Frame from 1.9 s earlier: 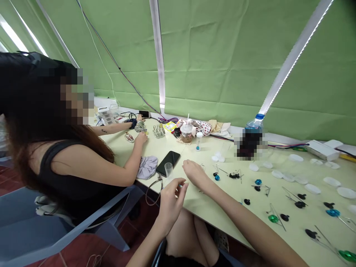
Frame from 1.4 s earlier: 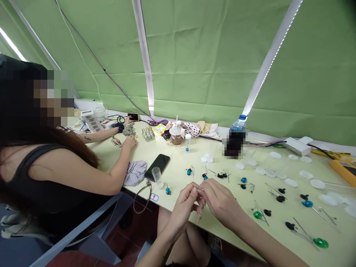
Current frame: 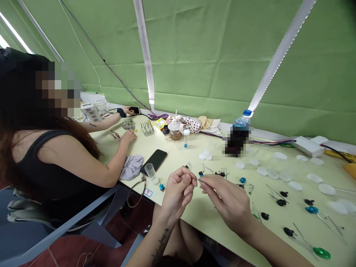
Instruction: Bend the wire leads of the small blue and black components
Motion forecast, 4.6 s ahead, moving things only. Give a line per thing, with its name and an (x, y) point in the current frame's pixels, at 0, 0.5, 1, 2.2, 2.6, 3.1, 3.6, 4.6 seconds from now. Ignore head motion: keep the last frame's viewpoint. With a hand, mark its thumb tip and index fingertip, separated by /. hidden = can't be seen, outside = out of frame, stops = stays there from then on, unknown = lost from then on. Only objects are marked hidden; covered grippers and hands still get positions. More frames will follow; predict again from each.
blue and black component: (162, 187) (162, 187) (162, 187) (162, 187) (162, 187) (162, 187) (162, 187) (177, 177)
thin bent metal wire: (198, 180) (196, 183) (196, 181) (192, 181) (189, 182) (187, 192) (190, 188) (189, 188)
left hand: (192, 174)/(191, 180) (191, 176)/(191, 180) (195, 180)/(194, 182) (190, 180)/(194, 179) (191, 181)/(192, 180) (156, 196)/(161, 187) (162, 193)/(155, 183) (179, 179)/(181, 172)
right hand: (207, 187)/(200, 183) (204, 190)/(198, 185) (203, 192)/(196, 184) (195, 180)/(194, 184) (190, 183)/(189, 186) (188, 183)/(188, 186) (192, 178)/(191, 179) (193, 179)/(190, 182)

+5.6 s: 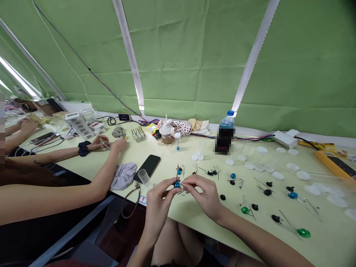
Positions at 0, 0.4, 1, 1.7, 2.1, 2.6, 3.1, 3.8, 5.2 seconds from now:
blue and black component: (177, 185) (179, 187) (178, 188) (202, 212) (211, 225) (198, 212) (199, 213) (200, 214) (205, 221)
thin bent metal wire: (183, 188) (183, 191) (183, 197) (202, 212) (214, 221) (202, 215) (216, 218) hidden (214, 219)
left hand: (179, 187)/(181, 180) (177, 189)/(182, 187) (178, 191)/(183, 188) (200, 211)/(207, 212) (209, 225)/(213, 229) (199, 210)/(201, 212) (209, 227)/(215, 230) (201, 212)/(203, 213) (204, 224)/(209, 220)
right hand: (185, 186)/(181, 187) (186, 188)/(181, 192) (179, 187)/(181, 185) (211, 222)/(203, 213) (217, 214)/(212, 212) (204, 232)/(200, 220) (219, 213)/(212, 205) (205, 236)/(198, 223) (215, 211)/(211, 213)

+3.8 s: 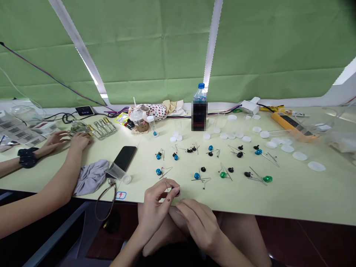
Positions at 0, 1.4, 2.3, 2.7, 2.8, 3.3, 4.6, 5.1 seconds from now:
blue and black component: (177, 193) (183, 198) (177, 197) (179, 203) (178, 203) (181, 202) (179, 203) (187, 206)
thin bent metal wire: hidden (190, 194) (189, 195) (189, 196) (189, 191) hidden (195, 195) (199, 201)
left hand: (177, 191)/(180, 192) (182, 202)/(186, 197) (181, 199)/(185, 199) (185, 206)/(186, 209) (184, 206)/(184, 209) (186, 206)/(184, 201) (181, 195)/(191, 199) (191, 215)/(197, 198)
right hand: (183, 214)/(174, 204) (191, 186)/(187, 189) (187, 198)/(192, 220) (195, 198)/(187, 191) (197, 200)/(185, 190) (192, 199)/(184, 195) (203, 194)/(196, 182) (205, 198)/(199, 204)

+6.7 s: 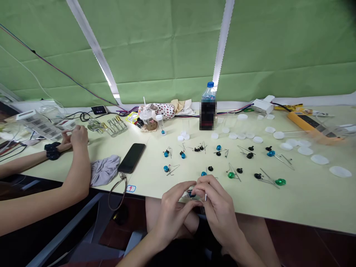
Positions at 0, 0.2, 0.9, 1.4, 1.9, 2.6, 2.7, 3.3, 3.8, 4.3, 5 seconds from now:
blue and black component: (192, 194) (189, 193) hidden hidden hidden hidden (191, 188) stops
clear plastic vial: (186, 195) (184, 195) (184, 197) (182, 193) (183, 191) (184, 186) (187, 184) (191, 181) (191, 181) (190, 184) (189, 184)
white vial cap: (180, 138) (180, 138) (180, 138) (180, 138) (180, 138) (180, 138) (180, 138) (181, 136) (180, 158) (190, 172) (188, 174)
left hand: (197, 200)/(197, 186) (193, 195)/(194, 180) (191, 197)/(191, 195) (190, 193)/(191, 180) (192, 193)/(190, 176) (190, 187)/(190, 168) (188, 190)/(188, 165) (185, 141)/(181, 138) (183, 162)/(183, 152) (189, 179)/(196, 163) (185, 179)/(192, 168)
right hand: (203, 189)/(194, 197) (199, 190)/(191, 187) (191, 185)/(179, 185) (192, 187)/(183, 184) (191, 193)/(185, 185) (180, 188)/(177, 166) (180, 189)/(178, 167) (279, 220)/(250, 204) (222, 223)/(216, 199) (188, 188)/(187, 178) (187, 187)/(186, 177)

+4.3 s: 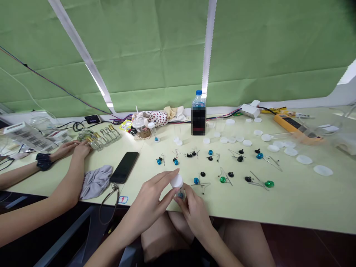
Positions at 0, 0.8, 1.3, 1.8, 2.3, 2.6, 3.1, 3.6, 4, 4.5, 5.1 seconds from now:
blue and black component: (181, 195) (181, 195) (182, 196) (181, 194) (180, 192) (179, 190) (147, 146) stops
clear plastic vial: (180, 192) (180, 193) (181, 194) (179, 191) (178, 189) (177, 187) (145, 141) stops
white vial cap: (176, 181) (176, 184) (178, 185) (176, 184) (174, 182) (173, 181) (143, 131) (142, 134) stops
clear plastic vial: (176, 134) (176, 134) (176, 134) (176, 134) (176, 134) (176, 134) (176, 134) (176, 134) (175, 136) (172, 181) (174, 182)
left hand: (176, 189)/(183, 172) (173, 189)/(180, 176) (174, 187)/(183, 175) (211, 199)/(195, 186) (200, 188)/(193, 180) (176, 182)/(177, 170) (147, 135)/(145, 130) (178, 138)/(173, 130) (176, 141)/(174, 140) (174, 185)/(171, 180) (148, 183)/(152, 174)
right hand: (179, 196)/(178, 186) (178, 196)/(177, 185) (178, 193)/(178, 184) (179, 201)/(175, 195) (179, 199)/(176, 194) (178, 199)/(180, 183) (179, 198)/(176, 189) (177, 199)/(175, 190) (180, 200)/(176, 192) (198, 162)/(194, 159) (173, 139)/(174, 139)

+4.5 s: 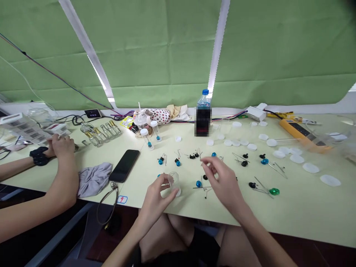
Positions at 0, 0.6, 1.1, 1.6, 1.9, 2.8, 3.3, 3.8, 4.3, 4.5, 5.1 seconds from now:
clear plastic vial: (175, 184) (176, 185) (176, 185) (174, 183) (178, 174) stops
white vial cap: (179, 139) (176, 139) hidden hidden hidden (187, 179) stops
blue and black component: (160, 176) (160, 176) (156, 178) (154, 176) (155, 176) (148, 175) (148, 177) (149, 180) (151, 183) (154, 188) (171, 206)
left hand: (177, 189)/(174, 183) (149, 184)/(153, 175) (157, 181)/(158, 179) (154, 180)/(159, 173) (155, 180)/(158, 174) (148, 177)/(150, 174) (147, 179)/(149, 176) (149, 182)/(150, 179) (149, 185)/(149, 181) (152, 190)/(153, 186) (166, 215)/(167, 222)
right hand: (205, 166)/(200, 162) (177, 139)/(177, 139) (188, 179)/(182, 178) (174, 192)/(174, 176) (177, 179)/(178, 168) (172, 198)/(164, 187) (173, 195)/(167, 188) (173, 194)/(167, 186) (156, 192)/(155, 193) (159, 187)/(151, 199) (173, 205)/(172, 218)

